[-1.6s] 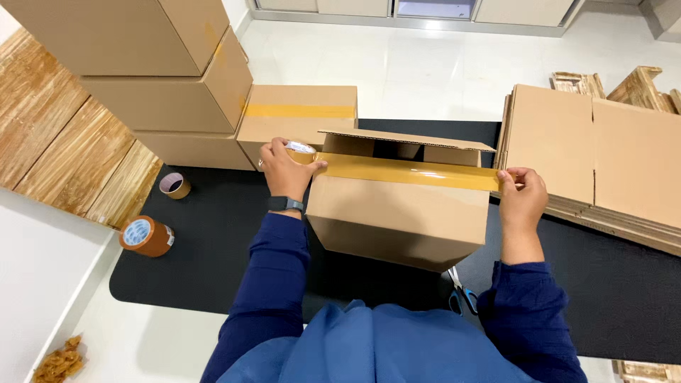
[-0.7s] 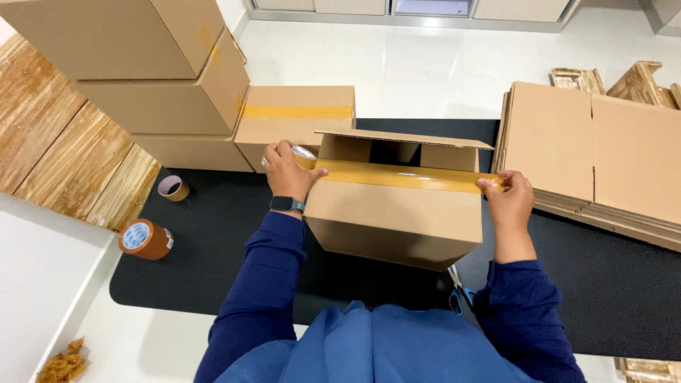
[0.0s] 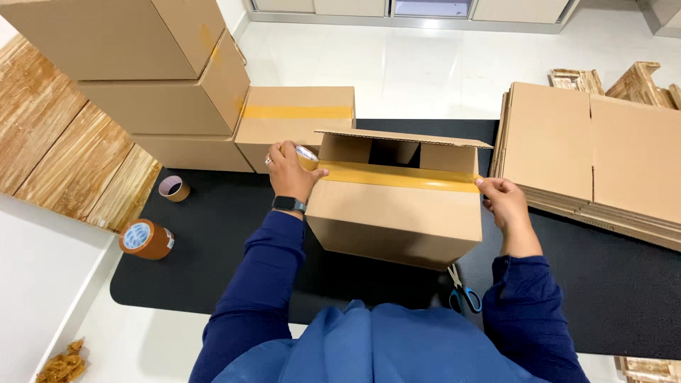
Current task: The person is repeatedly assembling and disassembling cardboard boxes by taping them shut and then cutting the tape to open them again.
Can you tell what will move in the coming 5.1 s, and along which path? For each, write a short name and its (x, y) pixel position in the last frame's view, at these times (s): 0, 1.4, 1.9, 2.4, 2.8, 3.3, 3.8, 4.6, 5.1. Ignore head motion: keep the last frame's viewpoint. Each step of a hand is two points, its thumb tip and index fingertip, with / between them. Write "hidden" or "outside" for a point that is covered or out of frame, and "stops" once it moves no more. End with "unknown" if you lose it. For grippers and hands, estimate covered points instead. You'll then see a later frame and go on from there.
yellow-brown packing tape roll: (305, 159) (306, 155) (307, 156) (302, 157) (299, 164) (298, 168) (295, 171) (292, 173) (263, 174)
blue-handled scissors: (461, 290) (474, 279) (473, 280) (540, 215) (390, 183) (352, 187) stops
left hand: (326, 176)/(294, 148) (327, 169)/(299, 149) (331, 166)/(298, 151) (324, 168)/(291, 150) (325, 174)/(290, 159) (322, 177)/(282, 161) (305, 178)/(281, 163) (286, 184)/(284, 157) (265, 180)/(264, 154)
right hand: (475, 180)/(485, 179) (466, 292)/(476, 288) (469, 298)/(481, 279) (516, 225)/(527, 204) (400, 198)/(407, 162) (367, 197)/(368, 171) (366, 198)/(367, 173) stops

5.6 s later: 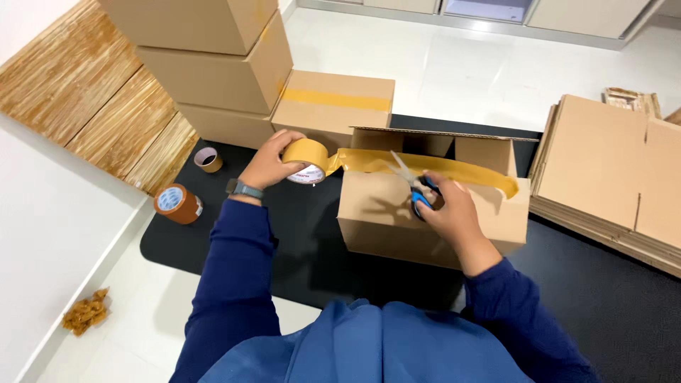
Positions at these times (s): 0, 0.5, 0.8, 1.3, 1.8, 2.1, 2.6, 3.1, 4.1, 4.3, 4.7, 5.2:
cardboard box with top flaps: (432, 197) (432, 197) (432, 197) (435, 195) (433, 187) stops
yellow-brown packing tape roll: (305, 161) (322, 136) (352, 140) (389, 174) (367, 159) (358, 163) (324, 196) (390, 188) (418, 195) (417, 184) (421, 178) (412, 174)
blue-handled scissors: (416, 185) (433, 211) (490, 211) (520, 138) (489, 166) (494, 158) (490, 164) (487, 165) (436, 136) (433, 152) (444, 154) (444, 154)
left hand: (307, 166)/(308, 140) (322, 137)/(310, 106) (349, 140)/(337, 105) (391, 184)/(390, 142) (363, 160)/(357, 128) (355, 163)/(349, 128) (323, 208)/(311, 169) (379, 176)/(375, 146) (417, 187)/(421, 174) (416, 179)/(416, 164) (416, 169)/(412, 156) (404, 159)/(410, 149)
right hand: (420, 200)/(427, 170) (443, 226)/(433, 198) (465, 217)/(475, 190) (513, 158)/(527, 138) (497, 174)/(495, 167) (497, 173)/(496, 160) (484, 181)/(480, 176) (486, 182)/(481, 183) (444, 152)/(438, 127) (442, 170)/(433, 151) (450, 200)/(460, 199) (407, 243)/(410, 246)

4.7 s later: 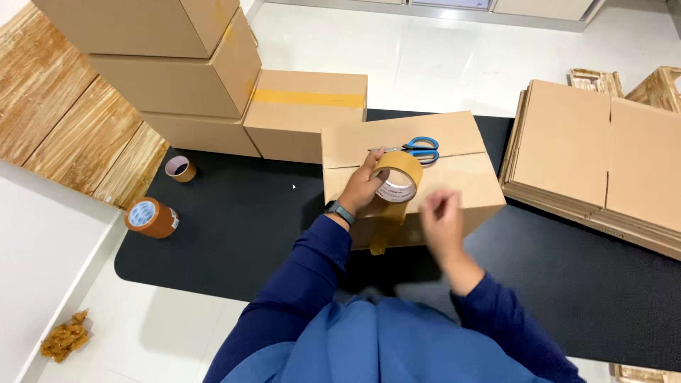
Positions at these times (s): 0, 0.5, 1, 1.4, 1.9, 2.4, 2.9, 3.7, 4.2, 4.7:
yellow-brown packing tape roll: (397, 177) (388, 173) (383, 172) (379, 184) (355, 159) (355, 158) (347, 150) stops
left hand: (391, 168)/(387, 155) (378, 158)/(384, 148) (379, 157)/(386, 149) (370, 173)/(383, 161) (338, 151)/(365, 140) (337, 152)/(351, 146) (328, 147)/(344, 145) stops
right hand: (427, 196)/(437, 194) (389, 242)/(392, 244) (490, 247)/(484, 245) (501, 279)/(497, 271) (537, 250)/(522, 237) (526, 169)/(530, 166) (505, 167)/(505, 165) (490, 173)/(491, 173) (482, 181)/(474, 184) (480, 175)/(484, 158)

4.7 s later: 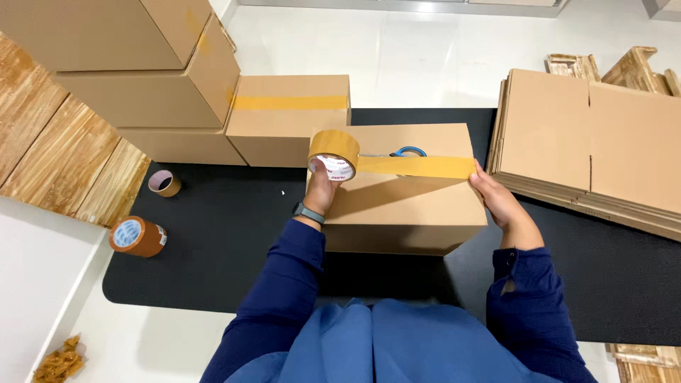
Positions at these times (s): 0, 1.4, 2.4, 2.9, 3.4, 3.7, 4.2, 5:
cardboard box with top flaps: (397, 187) (393, 188) (389, 189) (385, 188) (382, 189) stops
yellow-brown packing tape roll: (334, 155) (337, 155) (335, 156) (330, 160) (325, 159) (321, 167) (291, 177) (278, 179)
blue-handled scissors: (401, 154) (404, 149) (444, 151) (446, 154) (448, 150) (441, 151) (437, 153) (436, 155)
left hand: (312, 151)/(331, 146) (317, 156)/(334, 150) (314, 159)/(326, 154) (308, 167)/(325, 157) (305, 165)/(301, 151) (308, 169)/(304, 155) (277, 174)/(274, 165) (261, 183)/(266, 166)
right hand: (466, 174)/(469, 156) (419, 148)/(420, 148) (461, 152)/(462, 145) (447, 157)/(447, 144) (443, 160)/(448, 152) (443, 161)/(451, 159) (418, 165)/(447, 163) (415, 167)/(447, 164)

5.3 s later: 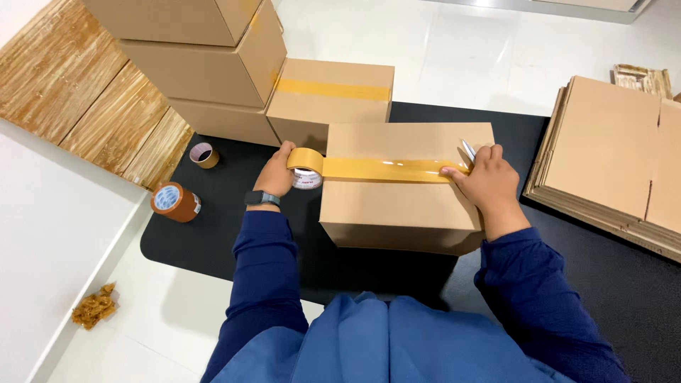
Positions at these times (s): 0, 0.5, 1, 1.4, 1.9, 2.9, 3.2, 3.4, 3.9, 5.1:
cardboard box with top flaps: (408, 186) (406, 188) (405, 186) (410, 184) (424, 182) (428, 187) (432, 187) (429, 187) (420, 185) (420, 185)
yellow-brown packing tape roll: (305, 168) (305, 176) (305, 178) (312, 180) (324, 185) (323, 189) (322, 192) stops
blue-handled scissors: (470, 152) (468, 154) (467, 156) (378, 157) (384, 171) (335, 165) (337, 163) (335, 163) (348, 216) (330, 212)
left hand: (289, 168)/(297, 152) (289, 177)/(297, 161) (288, 180)/(299, 162) (291, 181)/(304, 161) (304, 185)/(314, 168) (307, 195)/(317, 169) (303, 192)/(316, 172) (304, 192)/(317, 175) (303, 188)/(314, 173) (308, 186)/(318, 174)
right hand: (443, 167)/(481, 166) (441, 167)/(480, 166) (453, 172)/(473, 147) (369, 171)/(379, 148) (394, 183)/(396, 164) (337, 178)/(345, 167) (339, 177)/(348, 166) (338, 176)/(344, 159) (342, 225)/(346, 210) (318, 211)/(333, 218)

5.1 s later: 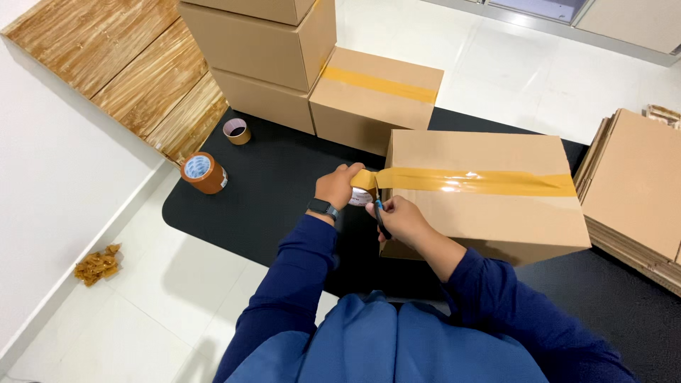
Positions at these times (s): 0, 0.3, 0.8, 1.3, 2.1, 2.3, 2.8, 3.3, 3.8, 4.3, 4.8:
cardboard box with top flaps: (481, 196) (481, 196) (481, 196) (484, 199) (471, 201) (467, 201) (471, 203) (464, 202) (466, 205) stops
yellow-brown packing tape roll: (363, 186) (359, 184) (345, 181) (389, 167) (407, 162) (405, 157) (412, 157) (406, 155) (426, 157) (472, 181) (512, 208)
blue-handled scissors: (379, 207) (391, 210) (397, 168) (456, 158) (619, 169) (607, 176) (512, 169) (557, 166) (511, 166) (509, 181) (512, 177)
left hand: (354, 178)/(365, 168) (349, 179)/(361, 164) (332, 176)/(347, 166) (381, 171)/(368, 150) (407, 165)/(383, 156) (402, 157)/(380, 149) (408, 161)/(398, 157) (403, 159)/(393, 155) (423, 164)/(407, 153) (465, 203)/(447, 178) (424, 190)/(404, 163)
right hand: (368, 205)/(379, 214) (378, 199)/(386, 210) (396, 189)/(411, 162) (458, 173)/(465, 150) (606, 168)/(613, 173) (598, 172)/(610, 176) (496, 177)/(508, 167) (558, 161)/(555, 162) (519, 180)/(527, 157) (515, 193)/(520, 171) (522, 210)/(534, 203)

